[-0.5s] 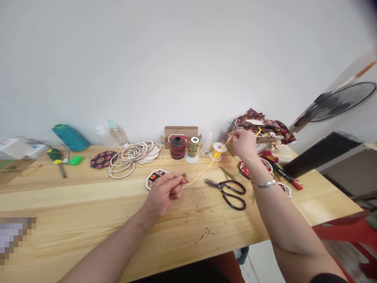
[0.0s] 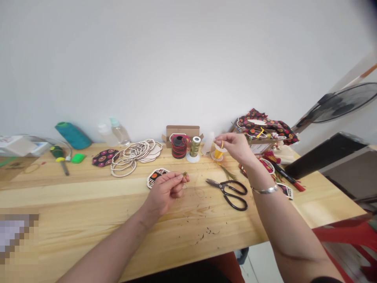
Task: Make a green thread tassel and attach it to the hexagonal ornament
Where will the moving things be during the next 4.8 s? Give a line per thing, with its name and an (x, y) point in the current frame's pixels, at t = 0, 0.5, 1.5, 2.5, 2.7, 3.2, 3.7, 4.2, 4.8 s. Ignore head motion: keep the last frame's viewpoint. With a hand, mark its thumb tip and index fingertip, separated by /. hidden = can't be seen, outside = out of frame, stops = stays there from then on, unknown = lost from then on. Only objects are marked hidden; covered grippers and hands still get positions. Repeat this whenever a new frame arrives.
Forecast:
black scissors: (228, 191) (228, 191) (228, 191) (214, 191) (215, 185) (196, 171) (203, 170) (202, 172) (202, 174)
green thread tassel: (184, 175) (184, 174) (183, 173) (177, 168) (178, 170) (178, 169) (175, 167) (183, 174) (185, 176)
yellow cord: (212, 161) (232, 170) (209, 167) (193, 186) (193, 186) (183, 179) (183, 177) (186, 178) (187, 179)
left hand: (185, 177)/(185, 182) (185, 177)/(186, 181) (183, 175)/(183, 179) (176, 170)/(178, 174) (178, 171)/(180, 175) (178, 170)/(180, 173) (176, 169)/(177, 171) (185, 174)/(185, 178) (187, 177)/(185, 181)
right hand: (218, 141)/(216, 141) (250, 153)/(246, 151) (232, 172)/(229, 172) (215, 201)/(217, 192) (198, 191)/(204, 186) (184, 182)/(188, 177) (189, 180)/(195, 175) stops

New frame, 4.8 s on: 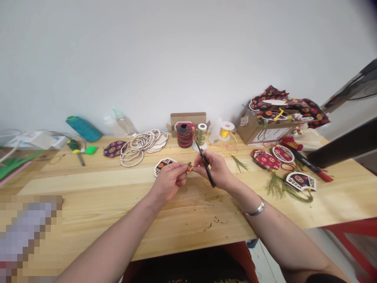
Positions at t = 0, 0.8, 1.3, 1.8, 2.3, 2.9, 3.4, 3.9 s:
right hand: (191, 169)/(198, 165) (193, 169)/(196, 167) (199, 169)/(197, 167) (200, 173)/(195, 170) (195, 170)/(194, 168) (191, 169)/(196, 164) stops

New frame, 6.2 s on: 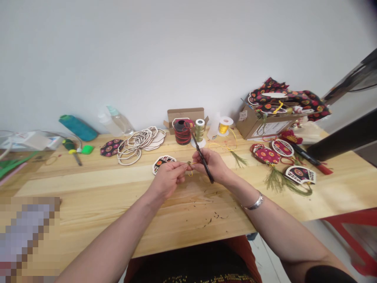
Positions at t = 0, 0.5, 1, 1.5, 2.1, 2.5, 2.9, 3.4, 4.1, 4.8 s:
black scissors: (203, 160) (218, 163) (214, 167) (214, 168) (214, 167) (214, 168) (214, 168) (215, 168) (216, 168) (211, 168)
green thread tassel: (188, 164) (183, 160) (182, 159) (183, 159) (183, 160) (183, 159) (183, 159) (184, 160) (185, 160) (182, 159)
yellow cord: (191, 170) (187, 167) (185, 165) (186, 165) (186, 165) (186, 165) (186, 165) (187, 165) (188, 166) (184, 166)
left hand: (192, 165)/(191, 170) (187, 160)/(188, 165) (185, 160)/(186, 164) (186, 160)/(187, 164) (186, 160)/(187, 164) (186, 160)/(187, 164) (186, 160)/(187, 164) (187, 161)/(188, 166) (187, 162)/(187, 167) (184, 161)/(184, 166)
right hand: (189, 168)/(194, 159) (204, 172)/(214, 171) (204, 176)/(223, 173) (204, 178)/(223, 173) (205, 179)/(222, 173) (205, 179)/(223, 173) (206, 181)/(223, 175) (206, 179)/(221, 175) (208, 181)/(222, 176) (204, 182)/(218, 175)

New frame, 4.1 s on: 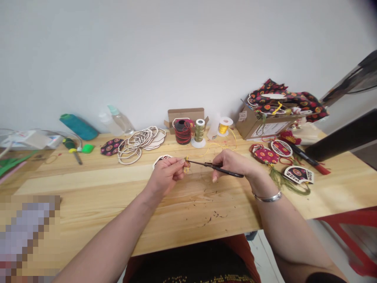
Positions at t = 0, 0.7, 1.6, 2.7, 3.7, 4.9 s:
black scissors: (216, 167) (212, 167) (210, 167) (237, 173) (243, 170) (243, 170)
left hand: (188, 161)/(188, 166) (185, 160)/(185, 165) (185, 159)/(185, 163) (182, 156)/(184, 161) (183, 158)/(186, 162) (188, 161)/(189, 164)
right hand: (208, 181)/(222, 175) (204, 181)/(218, 174) (199, 177)/(218, 171) (237, 176)/(244, 176) (186, 163)/(183, 164) (183, 168)/(191, 173)

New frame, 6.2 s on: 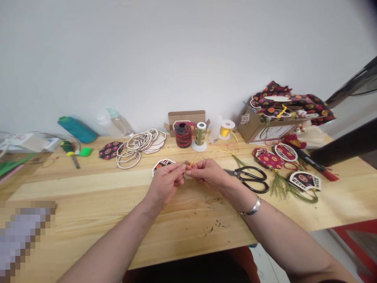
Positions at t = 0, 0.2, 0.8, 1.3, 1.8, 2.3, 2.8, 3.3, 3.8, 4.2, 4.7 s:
left hand: (189, 166)/(190, 170) (189, 166)/(191, 169) (188, 169)/(188, 178) (189, 170)/(188, 180) (189, 170)/(192, 175) (188, 169)/(192, 177) (189, 170)/(193, 174) (188, 170)/(193, 174) (189, 169)/(193, 173) (188, 168)/(192, 172) (189, 168)/(189, 177)
right hand: (184, 172)/(193, 178) (184, 173)/(191, 178) (192, 168)/(192, 169) (193, 169)/(192, 171) (194, 168)/(192, 172) (193, 170)/(192, 172) (195, 170)/(191, 172) (195, 169)/(192, 172) (195, 169)/(193, 171) (195, 162)/(193, 161) (189, 169)/(191, 169)

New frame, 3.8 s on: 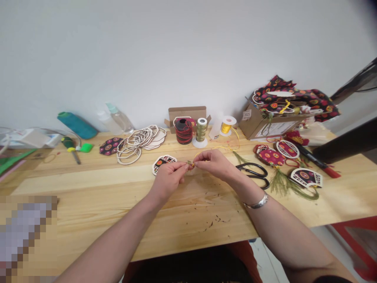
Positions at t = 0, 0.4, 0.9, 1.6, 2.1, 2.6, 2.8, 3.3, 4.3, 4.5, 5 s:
green thread tassel: (190, 164) (188, 163) (188, 163) (187, 162) (187, 162) (183, 158) stops
yellow cord: (193, 165) (192, 160) (191, 164) (190, 164) (191, 164) (190, 158) stops
left hand: (189, 165)/(193, 169) (188, 164)/(193, 167) (189, 164)/(190, 173) (188, 164)/(191, 168) (189, 162)/(191, 166) (186, 160)/(187, 163) (185, 159)/(187, 163) (186, 158)/(189, 162) (186, 160)/(189, 160) (186, 160)/(190, 160) (186, 162)/(189, 167)
right hand: (196, 165)/(193, 167) (195, 157)/(193, 157) (189, 165)/(192, 165) (193, 162)/(190, 167) (195, 160)/(194, 164) (195, 156)/(197, 160) (194, 158)/(196, 163) (192, 159)/(195, 165) stops

